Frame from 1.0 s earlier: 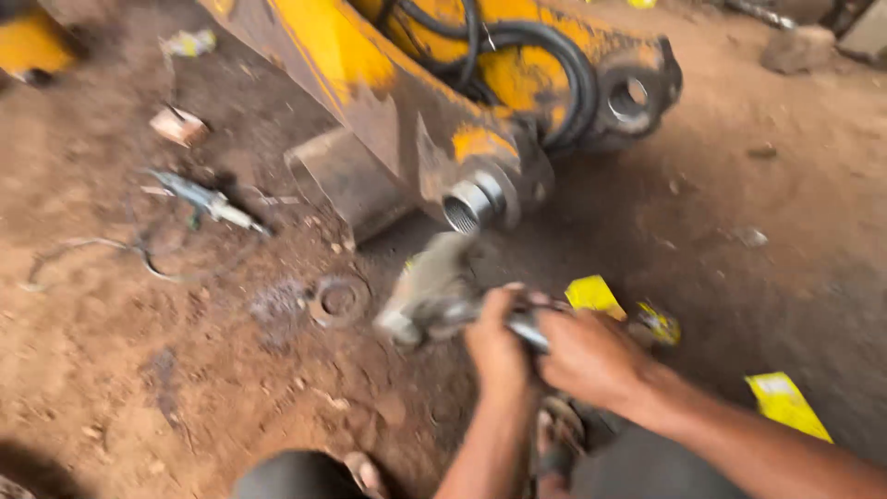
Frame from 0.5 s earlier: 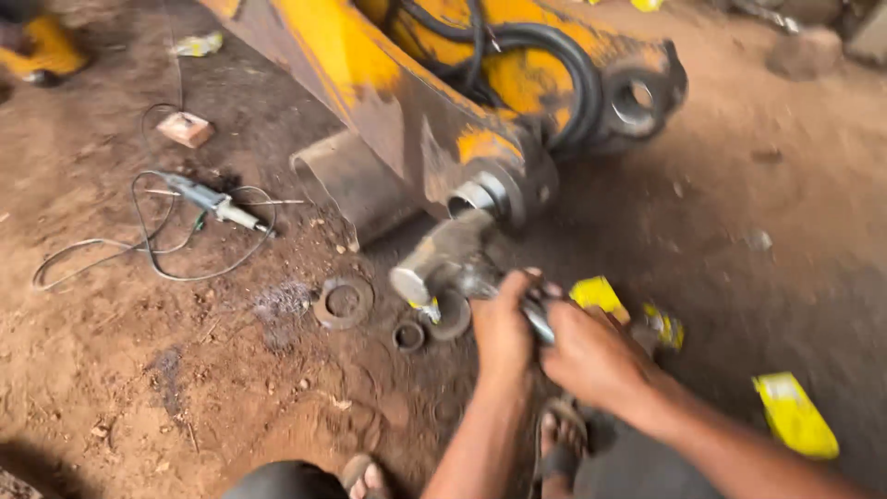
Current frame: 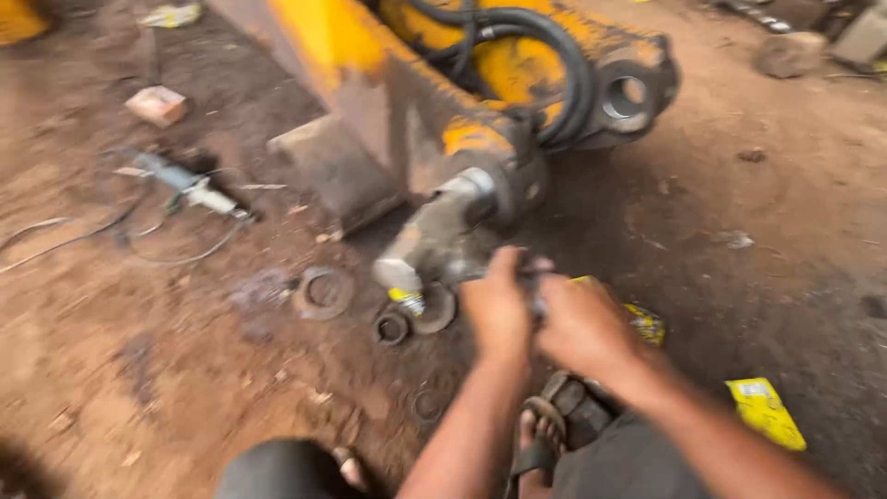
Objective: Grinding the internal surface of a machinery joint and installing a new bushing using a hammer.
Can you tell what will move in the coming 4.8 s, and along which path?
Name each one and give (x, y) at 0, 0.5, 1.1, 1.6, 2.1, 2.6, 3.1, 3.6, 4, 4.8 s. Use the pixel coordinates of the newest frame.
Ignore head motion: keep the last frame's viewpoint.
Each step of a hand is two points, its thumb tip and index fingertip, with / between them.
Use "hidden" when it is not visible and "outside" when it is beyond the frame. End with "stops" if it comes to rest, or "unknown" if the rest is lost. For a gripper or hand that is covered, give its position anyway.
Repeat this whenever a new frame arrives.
sledgehammer with a metal handle: (450, 249) (323, 426) (357, 408) (389, 318) (416, 244) (349, 295) (289, 419) (270, 406) (393, 300) (491, 356)
left hand: (505, 266)/(518, 287) (433, 352)/(438, 335) (461, 303)/(477, 317) (437, 312)/(448, 313) (473, 263)/(489, 261) (432, 290)/(454, 278) (328, 372)/(355, 348) (426, 336)/(439, 316) (460, 308)/(486, 304) (470, 363)/(458, 348)
right hand: (531, 353)/(532, 346) (470, 405)/(464, 383) (496, 394)/(496, 373) (466, 369)/(471, 354) (464, 316)/(475, 299) (443, 332)/(451, 315) (397, 410)/(398, 386) (413, 398)/(416, 383) (470, 346)/(470, 332) (459, 404)/(470, 414)

